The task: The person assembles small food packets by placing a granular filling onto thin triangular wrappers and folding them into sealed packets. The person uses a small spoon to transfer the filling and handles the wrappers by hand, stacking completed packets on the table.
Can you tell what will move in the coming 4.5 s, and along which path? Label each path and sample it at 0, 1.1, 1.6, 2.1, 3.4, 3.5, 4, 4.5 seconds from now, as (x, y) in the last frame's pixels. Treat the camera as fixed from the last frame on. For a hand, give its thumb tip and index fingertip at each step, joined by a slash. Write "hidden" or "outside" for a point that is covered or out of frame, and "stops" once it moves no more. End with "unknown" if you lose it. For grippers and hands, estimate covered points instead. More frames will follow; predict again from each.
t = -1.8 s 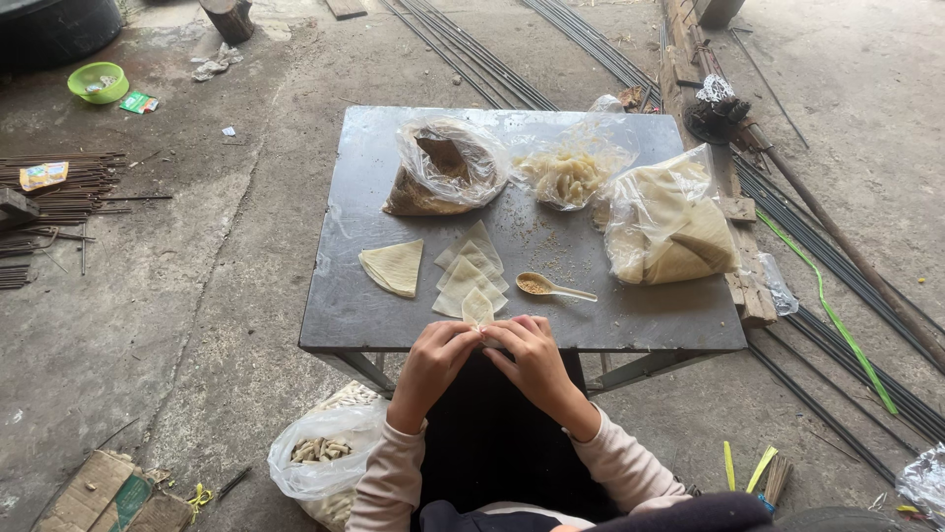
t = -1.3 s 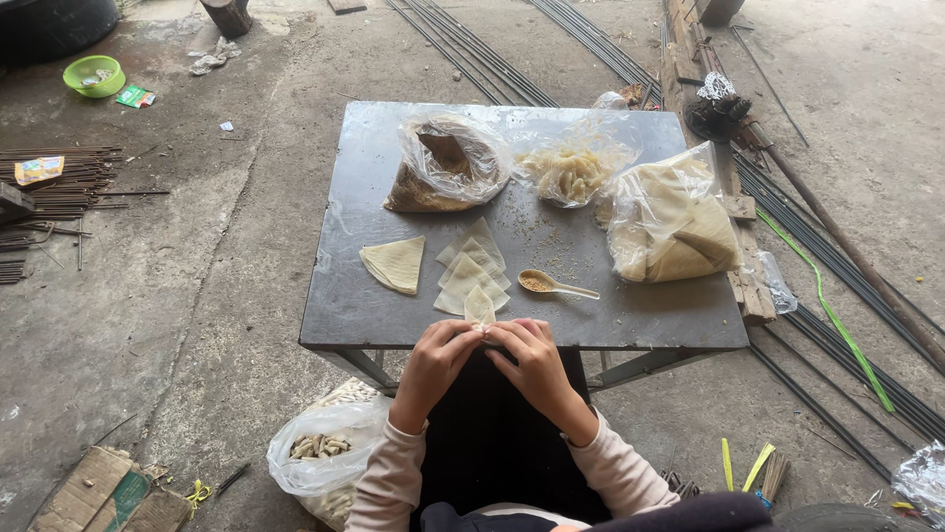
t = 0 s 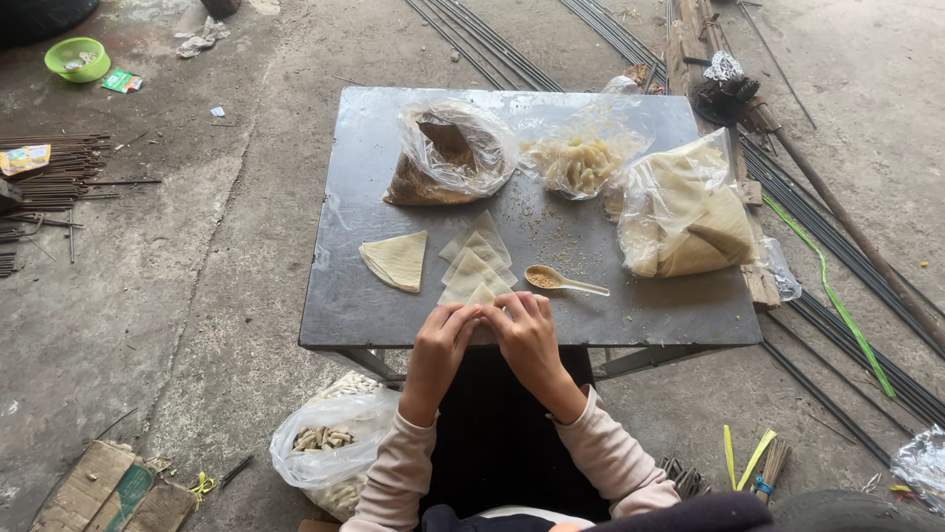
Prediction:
thin triangular wrapper: (481, 304) (480, 307) (477, 308) (476, 307) (481, 311) (483, 308) (487, 305) (462, 340)
left hand: (476, 322)/(474, 307) (472, 315)/(471, 304) (472, 317)/(471, 302) (473, 322)/(465, 305) (479, 323)/(471, 311) (478, 325)/(472, 315) (481, 328)/(474, 296) (467, 345)/(455, 336)
right hand: (484, 319)/(482, 308) (485, 316)/(483, 306) (484, 315)/(482, 302) (481, 310)/(482, 298) (482, 324)/(489, 294) (487, 321)/(492, 291) (499, 314)/(503, 299) (485, 346)/(473, 337)

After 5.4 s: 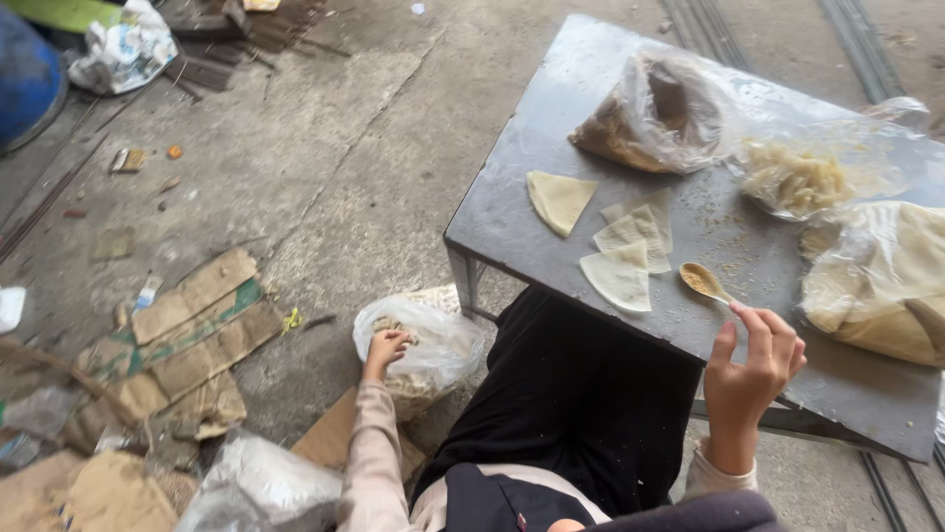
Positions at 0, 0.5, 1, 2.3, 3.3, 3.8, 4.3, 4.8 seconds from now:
small cream plastic spoon: (718, 291) (723, 290) (712, 122) (667, 287) (727, 282) stops
left hand: (419, 321)/(417, 324) (571, 307)/(576, 297) (600, 283)/(597, 276) (608, 297)/(607, 291) (619, 305)/(631, 294) (619, 309)/(630, 297) (623, 297)/(623, 289) (628, 284)/(626, 276)
right hand: (728, 322)/(735, 309) (740, 293)/(745, 291) (735, 123)/(727, 127) (685, 289)/(684, 279) (702, 329)/(686, 322) (670, 330)/(671, 308) (630, 315)/(639, 292) (633, 286)/(641, 283)

